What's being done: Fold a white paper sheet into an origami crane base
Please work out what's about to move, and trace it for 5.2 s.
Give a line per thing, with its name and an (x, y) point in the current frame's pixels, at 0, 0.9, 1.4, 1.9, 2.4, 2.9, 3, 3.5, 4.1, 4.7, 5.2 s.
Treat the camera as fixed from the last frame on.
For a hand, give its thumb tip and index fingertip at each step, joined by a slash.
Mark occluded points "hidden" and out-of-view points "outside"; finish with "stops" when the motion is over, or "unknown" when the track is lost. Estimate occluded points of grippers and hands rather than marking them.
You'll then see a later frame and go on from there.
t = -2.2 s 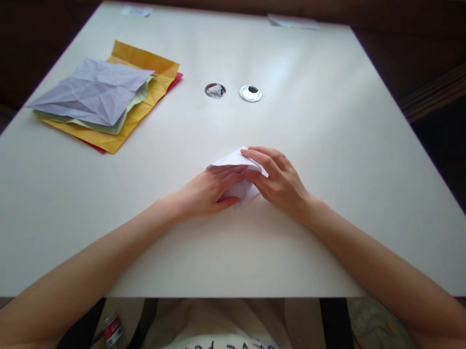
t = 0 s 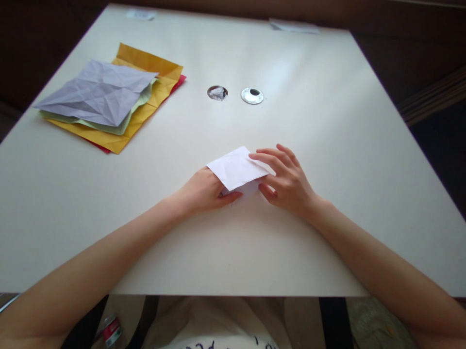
left hand: (237, 193)/(245, 168) (239, 196)/(253, 177) (241, 194)/(249, 172) (243, 194)/(251, 169) (244, 195)/(250, 172) (240, 192)/(249, 170) (240, 195)/(249, 169) (239, 205)/(252, 168) (242, 199)/(251, 170) (238, 195)/(249, 167) (241, 194)/(248, 169)
right hand: (261, 179)/(260, 185) (257, 174)/(253, 179) (252, 174)/(246, 176) (252, 174)/(244, 175) (252, 174)/(239, 166) (252, 172)/(238, 159) (252, 172)/(240, 159) (251, 173)/(237, 165) (251, 172)/(236, 161) (250, 173)/(237, 169) (247, 178)/(238, 173)

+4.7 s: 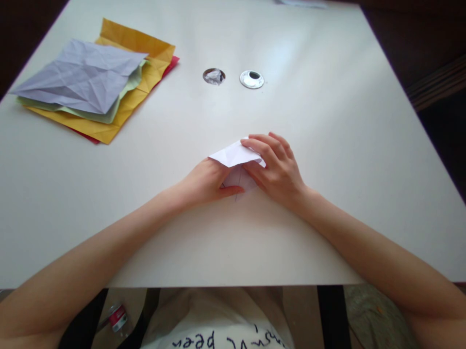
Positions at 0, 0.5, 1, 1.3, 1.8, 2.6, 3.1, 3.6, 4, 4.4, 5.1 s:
folded white paper sheet: (238, 164) (237, 162) (237, 158) (236, 158) (232, 166) (230, 168) (230, 169) (239, 160) (243, 152) stops
left hand: (238, 187)/(249, 157) (240, 185)/(247, 159) (238, 180)/(239, 151) (237, 179)/(240, 152) (236, 170)/(230, 170) (232, 172)/(237, 166) (232, 171)/(235, 161) (234, 169)/(237, 162) (237, 178)/(250, 173) (237, 179)/(246, 181) (240, 179)/(244, 184)
right hand: (249, 162)/(236, 159) (247, 168)/(237, 162) (240, 173)/(251, 130) (245, 165)/(254, 133) (238, 176)/(247, 138) (234, 183)/(241, 142) (235, 183)/(241, 143) (244, 169)/(252, 133) (249, 164)/(255, 132) (250, 165)/(256, 132) (245, 170)/(254, 131)

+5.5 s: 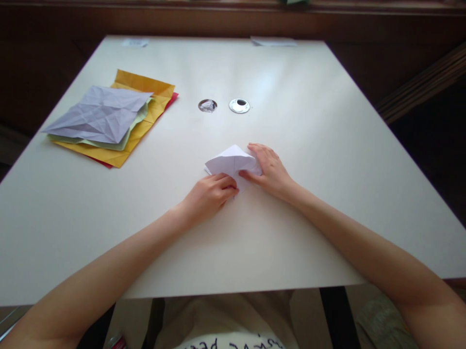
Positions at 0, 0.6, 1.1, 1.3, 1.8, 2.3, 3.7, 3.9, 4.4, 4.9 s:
folded white paper sheet: (234, 168) (234, 168) (234, 168) (235, 166) (235, 166) (235, 167) (237, 177) (237, 176) (236, 176) (232, 178)
left hand: (228, 190)/(238, 196) (227, 192)/(235, 199) (224, 197)/(227, 208) (227, 191)/(237, 195) (229, 191)/(238, 194) (229, 193)/(241, 193) (228, 195)/(238, 193) (229, 194)/(238, 193) (228, 194)/(238, 194) (233, 188)/(237, 175)

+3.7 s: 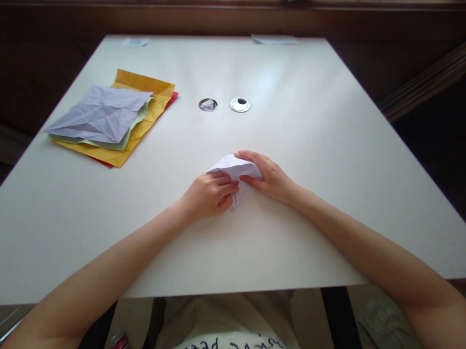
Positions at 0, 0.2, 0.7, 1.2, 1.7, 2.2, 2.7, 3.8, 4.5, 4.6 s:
folded white paper sheet: (237, 176) (237, 176) (236, 175) (233, 177) (225, 185) (225, 186) (226, 186) (226, 186) (231, 183) (232, 184)
left hand: (228, 194)/(239, 193) (229, 194)/(239, 192) (229, 193)/(238, 193) (233, 187)/(238, 174) (232, 188)/(228, 193) (233, 185)/(232, 177) (229, 186)/(233, 183) (228, 188)/(230, 186) (230, 187)/(232, 178) (230, 187)/(231, 179)
right hand: (243, 177)/(236, 157) (243, 177)/(238, 156) (243, 178)/(240, 153) (239, 181)/(238, 152) (233, 193)/(228, 162) (231, 194)/(227, 161) (232, 192)/(229, 165) (232, 193)/(228, 161) (238, 187)/(231, 159) (239, 186)/(231, 161)

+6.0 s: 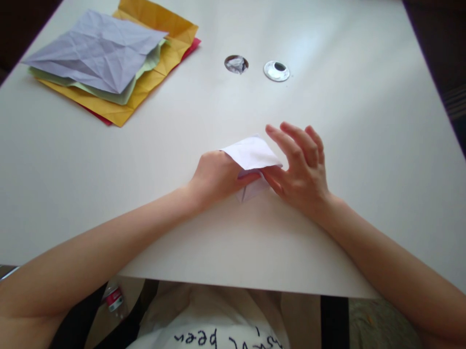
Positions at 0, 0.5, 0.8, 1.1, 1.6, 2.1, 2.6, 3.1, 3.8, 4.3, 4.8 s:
left hand: (257, 171)/(252, 154) (258, 172)/(251, 158) (258, 172)/(254, 162) (257, 173)/(253, 159) (258, 172)/(253, 158) (258, 173)/(250, 158) (257, 175)/(254, 158) (258, 176)/(257, 158) (257, 175)/(258, 157) (256, 175)/(247, 155) (259, 175)/(253, 165)
right hand: (260, 171)/(258, 167) (256, 163)/(248, 157) (257, 163)/(247, 159) (261, 164)/(247, 158) (258, 164)/(248, 154) (261, 169)/(275, 133) (261, 164)/(267, 137) (262, 164)/(264, 139) (266, 163)/(269, 140) (274, 157)/(268, 142) (274, 156)/(268, 143)

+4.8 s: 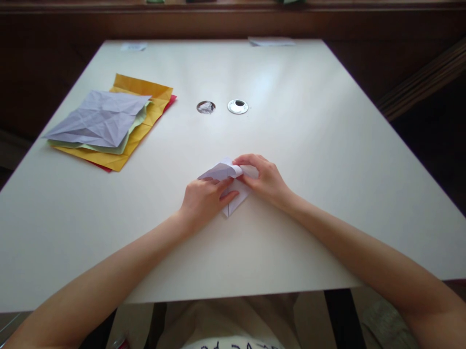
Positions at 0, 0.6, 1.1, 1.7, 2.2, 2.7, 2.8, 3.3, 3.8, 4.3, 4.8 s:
folded white paper sheet: (230, 183) (228, 182) (230, 183) (230, 184) (230, 185) (230, 188) (228, 193) (223, 195) (215, 202) (216, 212) (214, 218)
left hand: (234, 191)/(230, 183) (233, 191)/(229, 184) (234, 191)/(229, 184) (234, 191)/(228, 177) (235, 191)/(228, 179) (221, 170)/(212, 145) (228, 174)/(226, 154) (226, 135)/(230, 141) (240, 163)/(228, 169) (229, 141)/(229, 146) (215, 120)/(226, 126)
right hand: (243, 174)/(235, 165) (240, 174)/(232, 163) (243, 173)/(234, 163) (244, 172)/(234, 164) (243, 169)/(236, 163) (241, 180)/(239, 172) (241, 186)/(237, 175) (242, 185)/(236, 167) (239, 186)/(232, 165) (241, 192)/(230, 171) (238, 194)/(229, 172)

